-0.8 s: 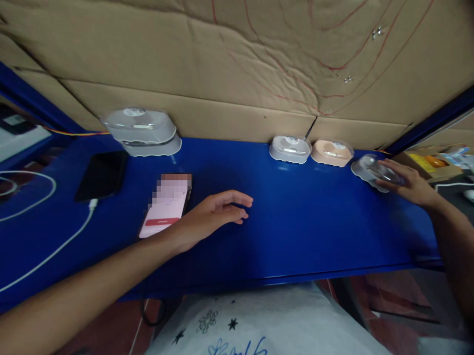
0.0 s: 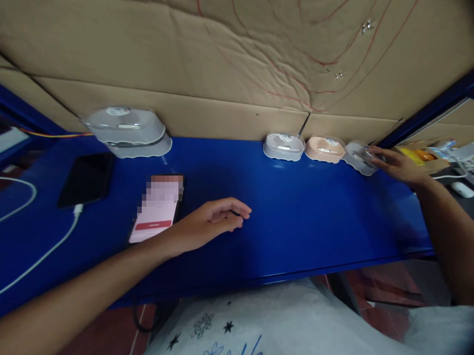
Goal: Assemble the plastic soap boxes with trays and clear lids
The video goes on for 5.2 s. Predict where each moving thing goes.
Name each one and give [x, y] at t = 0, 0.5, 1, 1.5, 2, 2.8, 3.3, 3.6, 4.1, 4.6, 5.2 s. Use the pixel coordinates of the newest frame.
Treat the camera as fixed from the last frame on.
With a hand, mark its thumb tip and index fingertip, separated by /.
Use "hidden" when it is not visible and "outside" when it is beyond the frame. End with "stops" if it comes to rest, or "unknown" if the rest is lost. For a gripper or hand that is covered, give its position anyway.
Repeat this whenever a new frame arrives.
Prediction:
grey soap box shell: [361, 160] [326, 151] [313, 152] stops
grey soap box shell: [284, 149] [284, 149] [222, 154] [251, 210] [247, 205] [269, 176] [248, 196] [247, 202] [247, 207] [273, 206] [285, 205]
clear plastic lid with sticker: [362, 154] [328, 144] [314, 145] stops
clear plastic lid with sticker: [284, 142] [284, 142] [223, 145] [262, 180] [260, 170] stops
cream soap tray: hidden hidden hidden [251, 210] [245, 222] [242, 199] [237, 212] [235, 209] hidden hidden hidden
left hand: [246, 219]/[252, 216] [249, 222]/[254, 220] [232, 201]/[231, 176] [246, 232]/[240, 182] [249, 228]/[239, 181] [242, 215]/[222, 168] [246, 225]/[230, 166] [248, 233]/[240, 172] [248, 240]/[244, 176] [252, 232]/[251, 184] [255, 247]/[253, 187]
right hand: [374, 157]/[369, 150] [338, 148]/[329, 144] [232, 172]/[223, 151] [277, 197]/[265, 180] [260, 235]/[250, 211] [274, 208]/[264, 183] [268, 223]/[252, 196] [265, 236]/[248, 201] [261, 233]/[245, 210] [292, 224]/[272, 209] [297, 226]/[284, 210]

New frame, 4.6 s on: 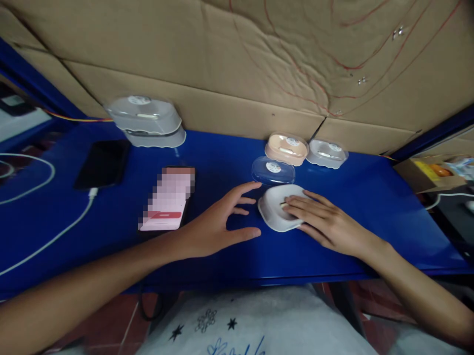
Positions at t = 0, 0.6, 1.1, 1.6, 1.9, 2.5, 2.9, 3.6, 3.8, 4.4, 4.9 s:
grey soap box shell: [283, 207] [294, 207] [258, 195] [258, 199] [258, 198] [256, 202] [255, 199] [262, 208] [264, 210] [367, 178] [329, 156]
clear plastic lid with sticker: [273, 171] [273, 171] [273, 171] [281, 171] [269, 183] [262, 195] [260, 194] [267, 204] [268, 204] [370, 172] [331, 150]
cream soap tray: hidden hidden hidden [254, 198] [257, 198] [259, 202] [256, 200] [262, 209] [265, 209] hidden hidden
left hand: [261, 231]/[263, 184] [262, 247]/[265, 187] [254, 201]/[245, 175] [251, 219]/[244, 175] [254, 220]/[247, 176] [257, 227]/[251, 175] [258, 222]/[249, 173] [260, 233]/[258, 180] [262, 235]/[259, 180] [256, 226]/[267, 212] [256, 232]/[269, 221]
right hand: [300, 228]/[281, 211] [304, 229]/[293, 212] [275, 207]/[256, 185] [284, 185]/[281, 161] [283, 209]/[271, 172] [268, 229]/[265, 183] [260, 229]/[267, 180] [265, 242]/[258, 187] [268, 244]/[259, 189] [369, 192]/[373, 172] [323, 166]/[332, 141]

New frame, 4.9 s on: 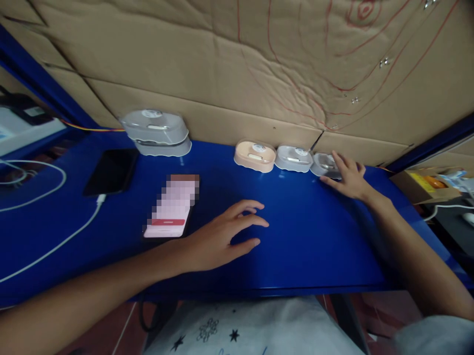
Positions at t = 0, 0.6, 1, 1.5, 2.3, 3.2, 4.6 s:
peach soap box shell: [255, 158] [245, 192] [263, 217] [258, 208] [285, 177] [255, 204] [248, 205]
clear plastic lid with sticker: [256, 151] [248, 184] [266, 186] [271, 179] [271, 179] [271, 179] [252, 198]
cream soap tray: hidden hidden [260, 217] [258, 209] [250, 209] [258, 205] [251, 201]
left hand: [257, 241]/[270, 230] [251, 219]/[246, 176] [253, 245]/[251, 192] [256, 227]/[248, 183] [237, 193]/[239, 185] [244, 195]/[244, 182] [238, 186]/[243, 179]
right hand: [322, 177]/[330, 153] [259, 209]/[248, 188] [278, 201]/[268, 184] [271, 232]/[259, 204] [290, 200]/[275, 181] [263, 231]/[250, 206] [270, 221]/[266, 189]

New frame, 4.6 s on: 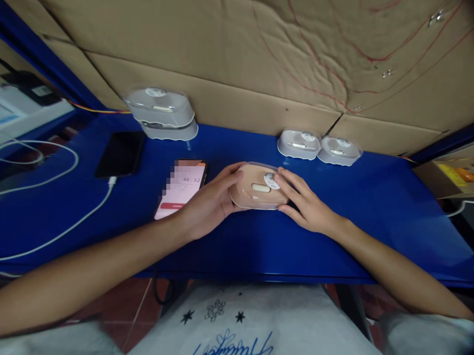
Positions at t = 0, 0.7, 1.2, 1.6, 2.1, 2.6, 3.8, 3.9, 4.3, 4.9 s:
grey soap box shell: [298, 147] [298, 147] [298, 147] [298, 147] [266, 198] [268, 206] [302, 159] [318, 152] [269, 188] [262, 193]
peach soap box shell: [259, 190] [312, 196] [378, 167] [365, 161] stops
clear plastic lid with sticker: [300, 140] [300, 140] [300, 140] [300, 140] [269, 190] [271, 192] [280, 171] stops
clear plastic lid with sticker: [263, 183] [316, 189] [381, 161] [367, 154] stops
cream soap tray: [260, 188] [312, 195] hidden hidden hidden hidden hidden hidden hidden hidden
cream soap tray: hidden hidden hidden hidden [269, 197] [270, 203] [262, 206] [261, 201] [251, 202] [266, 194]
left hand: [247, 172]/[251, 165] [260, 191]/[262, 181] [264, 200]/[268, 198] [265, 204]/[268, 199] [265, 216]/[259, 170] [264, 227]/[263, 173] [255, 199]/[253, 176] [253, 192]/[251, 172] [251, 179]/[258, 172] [255, 181]/[262, 176]
right hand: [279, 210]/[276, 176] [325, 216]/[323, 184] [382, 174]/[387, 159] [339, 153]/[347, 131] [275, 217]/[265, 191] [285, 217]/[271, 183] [318, 178]/[294, 171] [330, 177]/[305, 162] [279, 220]/[275, 187] [279, 220]/[270, 188]

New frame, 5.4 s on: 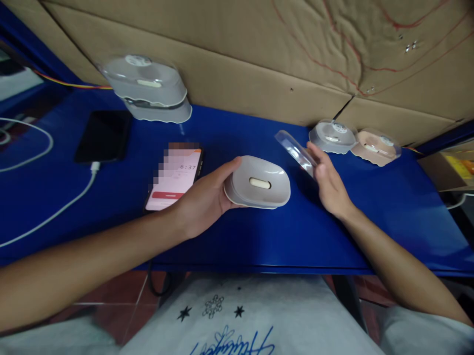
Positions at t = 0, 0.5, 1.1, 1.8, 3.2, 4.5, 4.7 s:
grey soap box shell: [258, 183] [259, 189] [263, 195] [255, 191] [400, 160] [361, 143] [361, 143]
grey soap box shell: [333, 139] [333, 139] [333, 139] [333, 139] [333, 139] [272, 201] [270, 199]
clear plastic lid with sticker: [296, 154] [265, 183] [268, 188] [275, 191] [405, 153] [365, 135] [365, 135]
clear plastic lid with sticker: [334, 131] [334, 131] [334, 131] [334, 131] [334, 131] [274, 186] [274, 172]
cream soap tray: [259, 182] [264, 188] [266, 191] [268, 190] hidden hidden hidden
left hand: [244, 158]/[258, 166] [244, 158]/[267, 167] [245, 159]/[264, 166] [265, 175]/[266, 163] [271, 195]/[273, 200] [267, 222]/[265, 161] [262, 218]/[265, 165]
right hand: [313, 172]/[305, 145] [279, 222]/[281, 173] [278, 223]/[282, 179] [279, 221]/[289, 174] [407, 168]/[413, 150] [286, 201]/[279, 181] [288, 186]/[283, 169]

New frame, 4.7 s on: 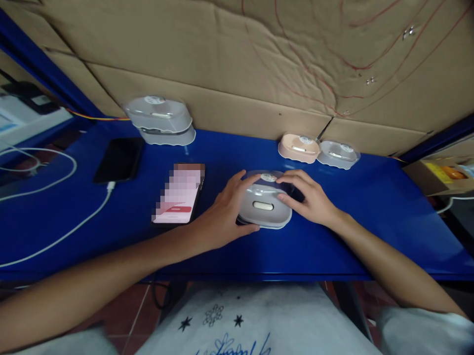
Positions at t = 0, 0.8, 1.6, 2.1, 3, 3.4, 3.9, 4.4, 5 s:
grey soap box shell: [264, 208] [271, 184] [260, 197] [259, 194] [256, 193] [259, 196] [267, 196] [378, 185] [357, 157]
clear plastic lid with sticker: [267, 184] [276, 164] [276, 164] [276, 164] [271, 181] [264, 190] [270, 188] [381, 178] [359, 151]
cream soap tray: [263, 206] [265, 217] [261, 197] [260, 194] [257, 194] [261, 194] [268, 194] hidden hidden
left hand: [259, 228]/[259, 178] [259, 218]/[247, 166] [245, 175]/[256, 183] [244, 175]/[257, 179] [238, 173]/[255, 178] [242, 173]/[263, 179] [246, 181]/[259, 187] [261, 197]/[263, 201] [262, 198]/[265, 205]
right hand: [281, 196]/[276, 182] [282, 200]/[273, 187] [272, 224]/[260, 202] [279, 214]/[263, 184] [283, 209]/[278, 171] [269, 220]/[271, 179] [275, 217]/[270, 177] [382, 197]/[388, 177] [319, 159]/[327, 135]

